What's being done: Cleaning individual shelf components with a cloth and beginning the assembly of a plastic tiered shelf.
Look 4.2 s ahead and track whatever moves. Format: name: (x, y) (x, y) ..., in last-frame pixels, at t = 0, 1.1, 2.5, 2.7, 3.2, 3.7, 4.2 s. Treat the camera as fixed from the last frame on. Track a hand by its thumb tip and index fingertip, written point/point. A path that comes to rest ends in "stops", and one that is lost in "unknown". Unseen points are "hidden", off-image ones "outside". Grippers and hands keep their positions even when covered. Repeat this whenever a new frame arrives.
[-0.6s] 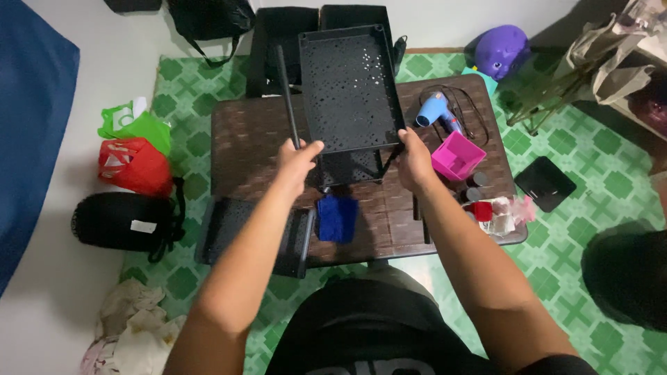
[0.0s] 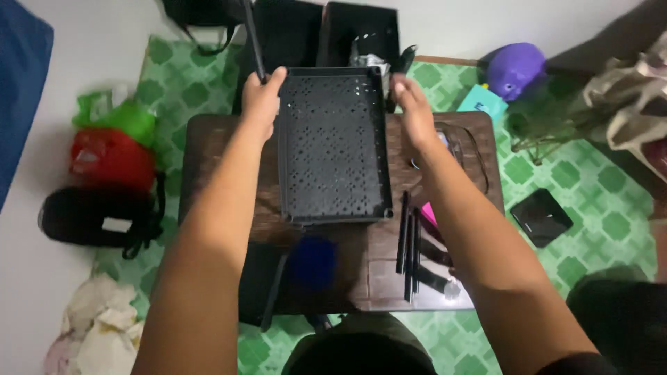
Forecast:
black shelf rod: (254, 40) (296, 45) (398, 221) stops
blue cloth: (312, 261) (312, 261) (312, 261) (312, 261) (312, 261) (376, 250) (354, 214)
left hand: (282, 70)/(273, 84) (294, 78)/(277, 80) (377, 247)/(369, 230) (380, 255)/(372, 238) (370, 264)/(367, 248) (368, 258)/(372, 241) (317, 202)/(314, 190)
right hand: (401, 84)/(391, 81) (401, 72)/(404, 61) (418, 265)/(435, 239) (422, 265)/(438, 237) (419, 266)/(432, 237) (378, 272)/(383, 254) (352, 218)/(367, 210)

